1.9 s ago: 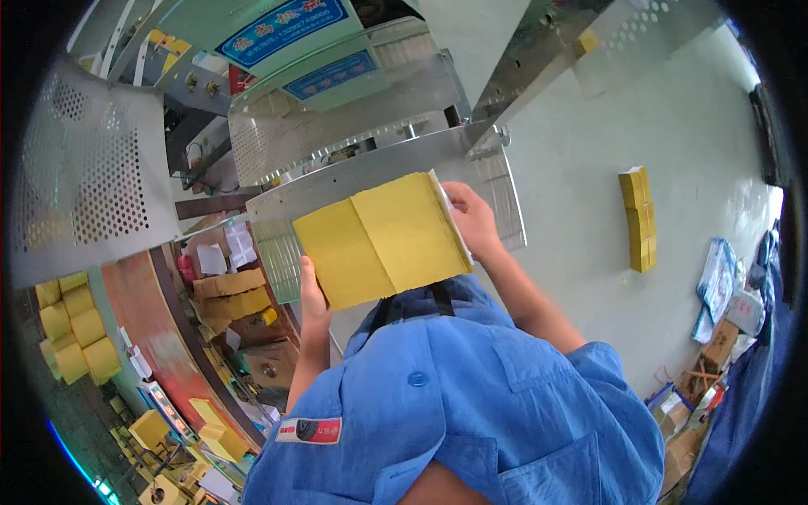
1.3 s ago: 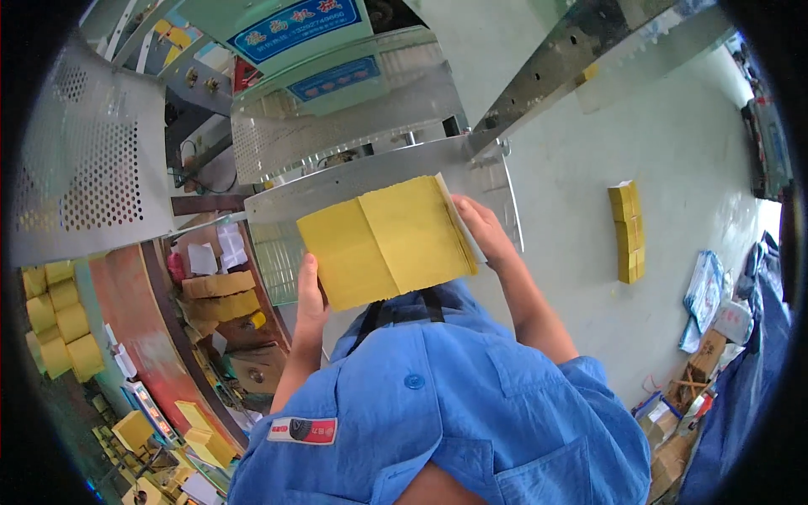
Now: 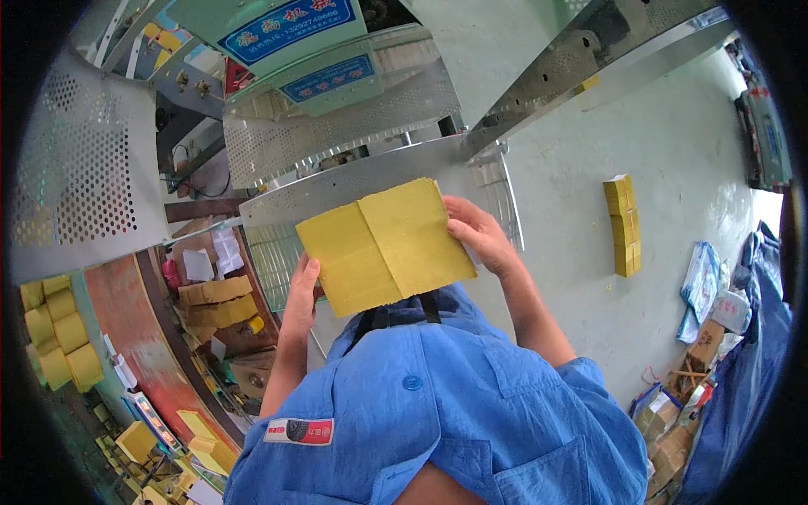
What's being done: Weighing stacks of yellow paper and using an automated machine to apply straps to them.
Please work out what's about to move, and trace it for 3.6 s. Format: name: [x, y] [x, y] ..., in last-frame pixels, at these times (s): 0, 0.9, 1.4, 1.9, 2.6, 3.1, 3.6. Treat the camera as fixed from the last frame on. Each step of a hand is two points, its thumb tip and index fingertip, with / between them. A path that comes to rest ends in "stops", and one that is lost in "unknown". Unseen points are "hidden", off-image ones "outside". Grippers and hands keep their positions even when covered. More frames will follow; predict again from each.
yellow paper stack: [385, 246] [397, 187] [413, 177] [399, 175] [413, 168] [409, 175] [386, 210]
white paper sheet: [472, 255] [492, 199] [503, 160] hidden hidden hidden [451, 168]
left hand: [311, 260]/[324, 248] [344, 241]/[340, 217] [354, 235]/[344, 208] [354, 234]/[344, 209] [351, 230]/[346, 206] [344, 223]/[333, 196] [307, 215]/[330, 214]
right hand: [449, 223]/[440, 202] [468, 170]/[464, 161] [513, 180]/[514, 164] [419, 198]/[429, 128] [393, 218]/[387, 169] [476, 195]/[474, 164] [447, 195]/[446, 181]

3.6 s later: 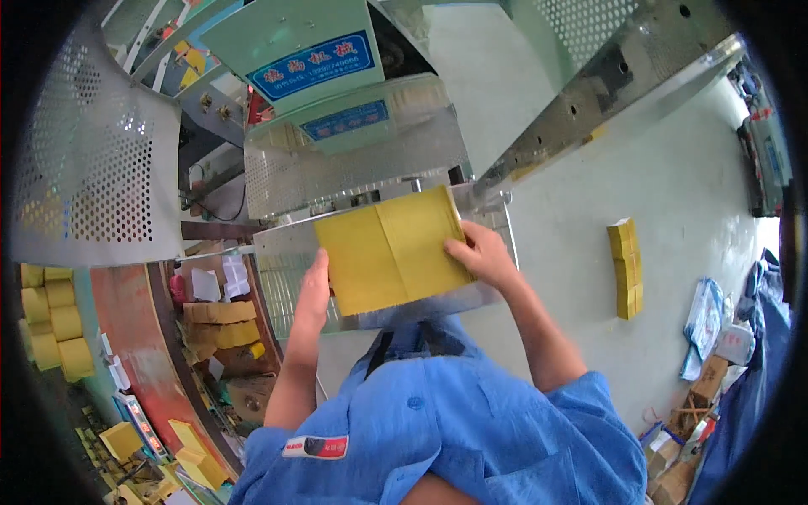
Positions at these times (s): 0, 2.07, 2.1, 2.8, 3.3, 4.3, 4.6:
yellow paper stack: [393, 250] [391, 182] [389, 181] [391, 182] [400, 177] [370, 273] [372, 276]
left hand: [319, 249]/[340, 250] [322, 182]/[330, 165] [323, 182]/[330, 165] [335, 198]/[338, 183] [345, 189]/[355, 181] [313, 289]/[318, 291] [288, 281]/[308, 274]
right hand: [451, 239]/[450, 226] [464, 161]/[452, 149] [464, 161]/[452, 148] [454, 166]/[442, 150] [461, 163]/[441, 160] [434, 250]/[436, 254] [446, 236]/[438, 237]

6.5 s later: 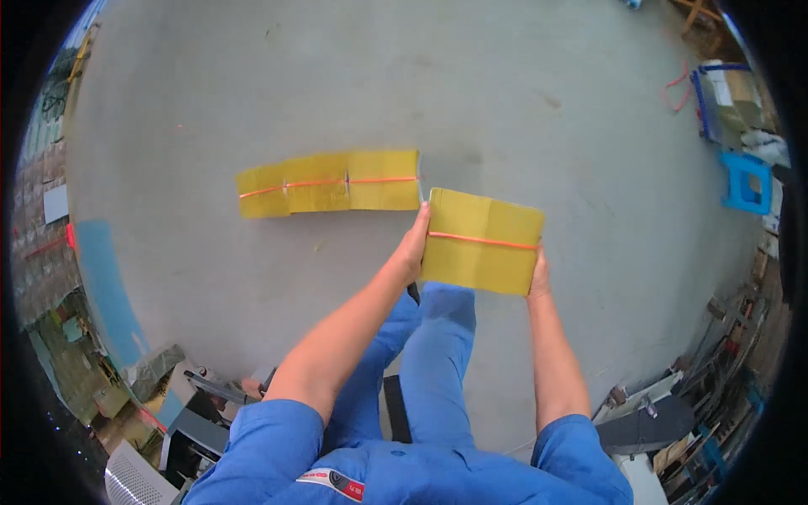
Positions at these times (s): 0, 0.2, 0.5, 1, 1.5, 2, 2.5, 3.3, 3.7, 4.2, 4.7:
yellow paper stack: [482, 242] [474, 196] [455, 187] [458, 186] [458, 186] [458, 186] hidden hidden hidden hidden hidden
left hand: [426, 201]/[449, 211] [430, 174]/[436, 182] [441, 197]/[419, 198] [326, 305]/[326, 304] [350, 441]/[360, 437] outside/[388, 493] outside outside outside [307, 504]/[308, 501] outside
right hand: [539, 235]/[518, 230] [520, 189]/[506, 187] [488, 177]/[487, 175] [494, 256]/[501, 246] [481, 318]/[484, 317] [340, 487]/[345, 474] outside outside outside/[295, 504] outside outside

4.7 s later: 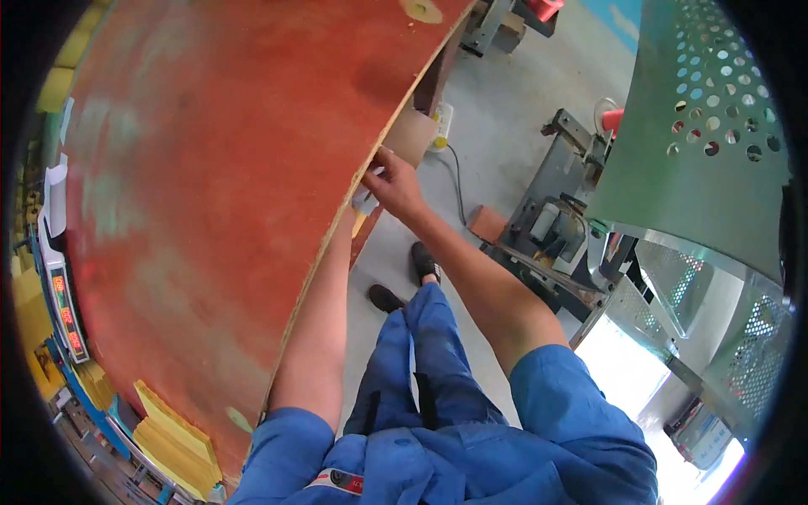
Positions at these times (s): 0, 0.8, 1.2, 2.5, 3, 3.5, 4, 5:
white paper sheet: hidden hidden hidden [362, 166] [370, 182] [357, 308] hidden hidden
white paper sheet: hidden hidden hidden hidden hidden [414, 369] [155, 448] hidden
left hand: [348, 154]/[352, 151] [339, 160]/[335, 156] [345, 155]/[339, 149] [350, 152]/[349, 149] [362, 212]/[359, 209] [377, 398]/[336, 371] [161, 499]/[151, 493] unknown
right hand: [361, 173]/[364, 160] [366, 156]/[365, 150] [367, 158]/[365, 151] [365, 159]/[363, 153] [385, 187]/[389, 170] [428, 379]/[408, 340] [168, 461]/[172, 453] unknown

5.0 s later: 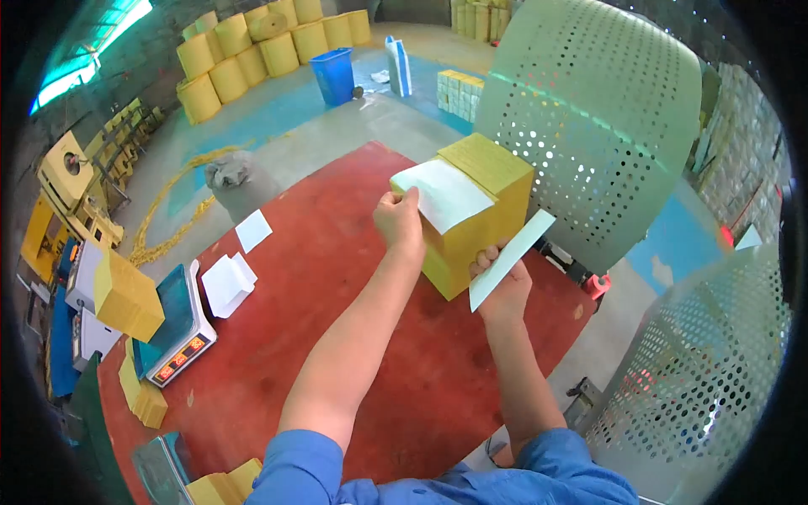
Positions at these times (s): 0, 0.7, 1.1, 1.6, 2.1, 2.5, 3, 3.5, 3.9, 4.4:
yellow paper stack: [451, 236] [451, 236] [451, 236] [445, 238] [448, 288] [402, 446] [375, 492] stops
white paper sheet: [442, 194] [438, 191] [439, 194] [447, 198] [449, 262] [386, 463] [366, 467] [364, 467] [367, 464] [371, 462]
white paper sheet: [510, 260] [492, 255] [493, 253] [483, 266] [482, 323] [459, 467] outside outside stops
left hand: [412, 189]/[410, 199] [407, 190]/[404, 205] [407, 193]/[398, 207] [432, 184]/[415, 165] [435, 246]/[421, 221] [380, 441]/[375, 397] [305, 475]/[312, 462] [329, 478]/[325, 485] [330, 470]/[318, 472] [369, 503]/[375, 458]
right hand: [511, 251]/[501, 244] [495, 252]/[487, 243] [507, 253]/[497, 238] [500, 267]/[496, 261] [495, 324]/[492, 325] [459, 473]/[454, 465] outside/[453, 499] outside/[444, 486] outside/[442, 488] outside/[441, 491]

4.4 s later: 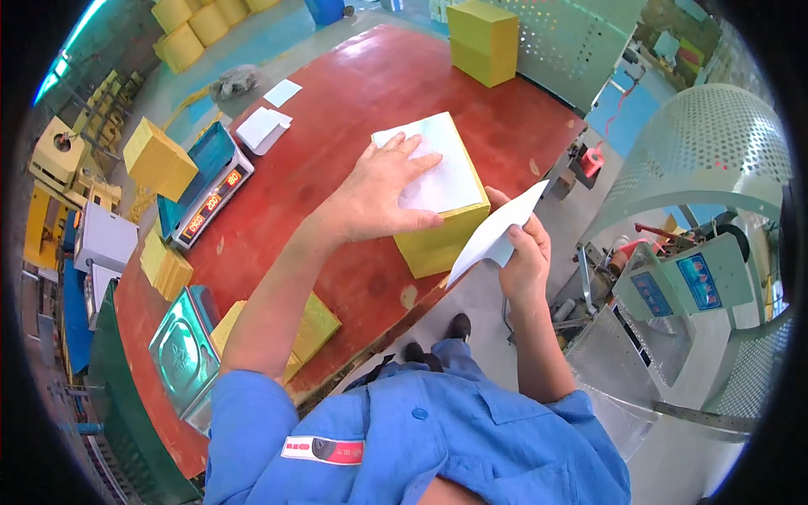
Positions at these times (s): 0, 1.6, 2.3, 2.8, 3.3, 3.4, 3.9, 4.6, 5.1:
yellow paper stack: [436, 205] [429, 222] [551, 344] [611, 403] [605, 401] [606, 401] [609, 406] [616, 408] [616, 401]
white paper sheet: [431, 167] [435, 201] [500, 354] [579, 401] [586, 405] hidden hidden hidden hidden
white paper sheet: [496, 234] [477, 261] [581, 394] [629, 433] [620, 415] [622, 413] [632, 408] [642, 410] hidden
left hand: [431, 218]/[435, 157] [430, 183]/[435, 153] [545, 319]/[557, 281] [600, 389]/[611, 364] [599, 387]/[608, 365] [597, 384]/[606, 363] [607, 387]/[610, 363] [604, 387]/[605, 364] [597, 372]/[593, 373]
right hand: [512, 233]/[495, 202] [480, 266]/[472, 260] [582, 388]/[574, 377] [626, 430]/[623, 424] [618, 421]/[624, 406] [619, 419]/[627, 405] [626, 417]/[623, 410] [646, 415]/[635, 408] [650, 413]/[644, 403]

